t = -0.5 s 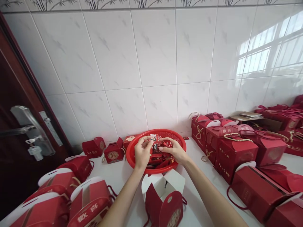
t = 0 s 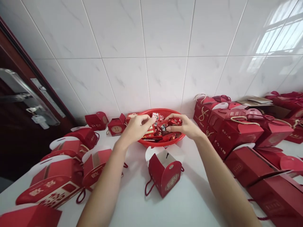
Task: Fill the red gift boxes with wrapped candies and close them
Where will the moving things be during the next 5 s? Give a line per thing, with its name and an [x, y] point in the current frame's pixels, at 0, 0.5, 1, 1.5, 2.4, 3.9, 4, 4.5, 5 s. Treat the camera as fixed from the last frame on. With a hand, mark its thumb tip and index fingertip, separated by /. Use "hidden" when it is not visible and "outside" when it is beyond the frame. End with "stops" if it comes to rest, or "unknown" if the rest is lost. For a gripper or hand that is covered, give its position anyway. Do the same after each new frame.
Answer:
small red gift box with cord handles: [164, 172] [164, 172] [164, 180] [165, 176] [165, 176] [166, 177] [165, 174] [165, 172] [164, 171]
bunch of red wrapped candies: [174, 122] [168, 141] [166, 147] [164, 171] hidden hidden hidden hidden hidden
bunch of red and white wrapped candies: [157, 131] [159, 154] [162, 185] [162, 185] hidden hidden hidden hidden hidden
left hand: [156, 118]/[149, 127] [153, 165]/[153, 155] [148, 167]/[152, 160] [148, 164]/[157, 155] [160, 172]/[165, 164] [165, 195]/[163, 168] [162, 190]/[162, 164] [159, 183]/[164, 163] [149, 163]/[150, 160]
right hand: [166, 130]/[165, 124] [163, 152]/[158, 150] [158, 160]/[156, 159] [161, 145]/[164, 153] [170, 177]/[172, 165] [171, 176]/[178, 166] [173, 173]/[183, 162] [170, 166]/[172, 161] [166, 170]/[175, 159]

